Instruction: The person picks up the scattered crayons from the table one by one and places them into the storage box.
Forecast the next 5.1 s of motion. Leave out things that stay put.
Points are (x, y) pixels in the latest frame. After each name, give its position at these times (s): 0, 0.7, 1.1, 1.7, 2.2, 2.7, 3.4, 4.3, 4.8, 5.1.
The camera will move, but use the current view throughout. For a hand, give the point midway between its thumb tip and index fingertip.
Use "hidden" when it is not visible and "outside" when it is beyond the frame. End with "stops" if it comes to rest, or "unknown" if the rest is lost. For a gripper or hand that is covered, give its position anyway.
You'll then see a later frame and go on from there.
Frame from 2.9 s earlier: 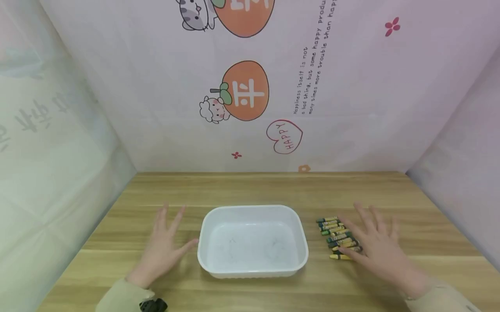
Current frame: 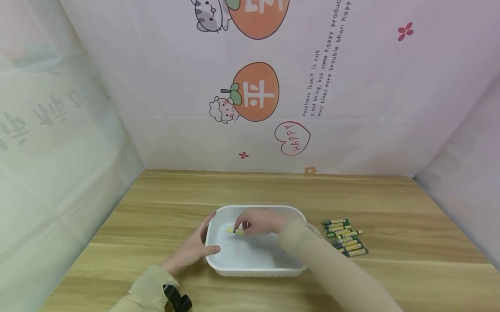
dark blue crayon: (356, 253) (356, 253) (356, 253) (356, 253) (356, 253) (356, 253) (356, 253) (354, 258) (353, 251) (336, 236)
right hand: (244, 232) (243, 234) (243, 231) (254, 224) (296, 229) (341, 242) (354, 255) (355, 258) (349, 248) (335, 234)

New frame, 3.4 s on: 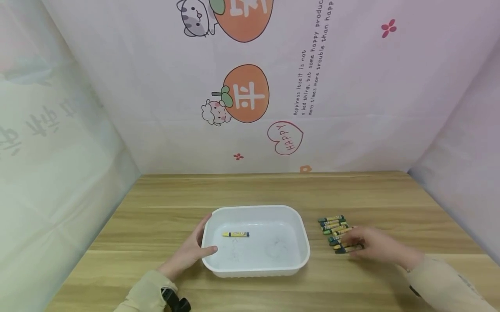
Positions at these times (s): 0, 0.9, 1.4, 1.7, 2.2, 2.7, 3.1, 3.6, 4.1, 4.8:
dark blue crayon: (349, 249) (348, 253) (346, 247) (329, 232) (284, 214) (246, 224) (235, 235) (241, 252) stops
right hand: (349, 251) (350, 254) (344, 245) (330, 231) (285, 213) (248, 224) (236, 235) (238, 235) (239, 224) (268, 221)

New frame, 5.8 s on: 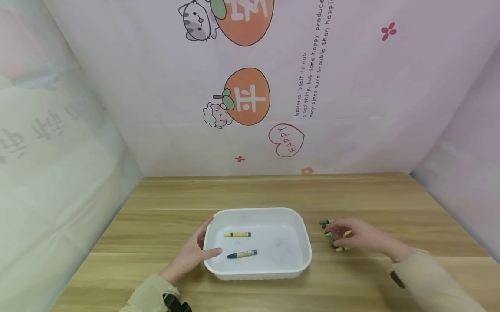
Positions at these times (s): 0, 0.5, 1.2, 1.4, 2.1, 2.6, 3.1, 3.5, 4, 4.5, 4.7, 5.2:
golden yellow crayon: (347, 248) (347, 248) (349, 249) (352, 252) (353, 256) (346, 245) (324, 226) (280, 216) (247, 224) (241, 237) (242, 239) (243, 242)
right hand: (334, 238) (349, 246) (351, 250) (354, 252) (357, 258) (349, 247) (325, 226) (282, 217) (246, 226) (242, 238) (243, 240) (245, 233)

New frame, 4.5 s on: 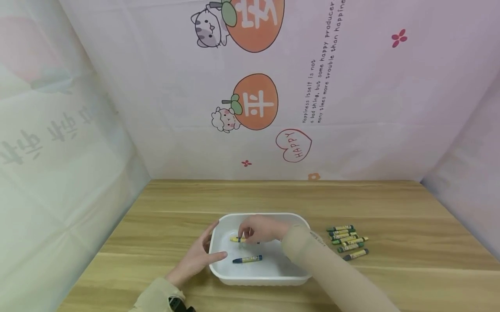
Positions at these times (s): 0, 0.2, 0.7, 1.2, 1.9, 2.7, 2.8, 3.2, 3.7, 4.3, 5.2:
dark gray crayon: (355, 255) (355, 255) (355, 255) (355, 255) (355, 255) (355, 255) (355, 255) (355, 255) (358, 258) (356, 259) (303, 224)
right hand: (247, 242) (248, 244) (250, 237) (257, 229) (297, 235) (347, 246) (351, 250) (353, 260) (354, 260) (353, 262) (301, 225)

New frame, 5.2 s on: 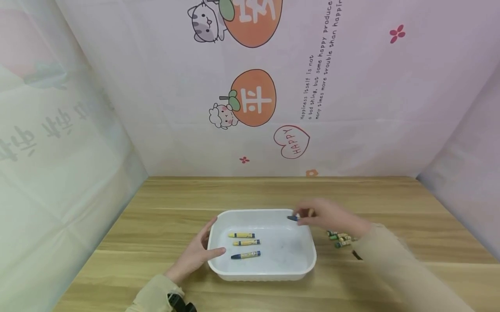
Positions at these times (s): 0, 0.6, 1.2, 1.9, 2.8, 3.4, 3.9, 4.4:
dark gray crayon: (301, 220) (249, 221) (248, 237) stops
right hand: (299, 222) (247, 224) (245, 240) (249, 227) (301, 225) (347, 235) (348, 244) (350, 247)

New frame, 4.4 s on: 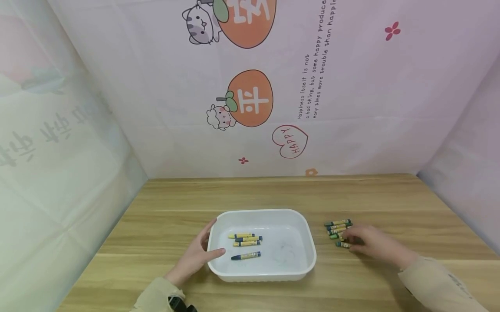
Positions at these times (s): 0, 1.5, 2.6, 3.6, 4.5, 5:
green crayon: (348, 245) (301, 213) (246, 243) (248, 248) stops
right hand: (350, 246) (302, 214) (246, 242) (272, 221) (327, 234) (348, 237)

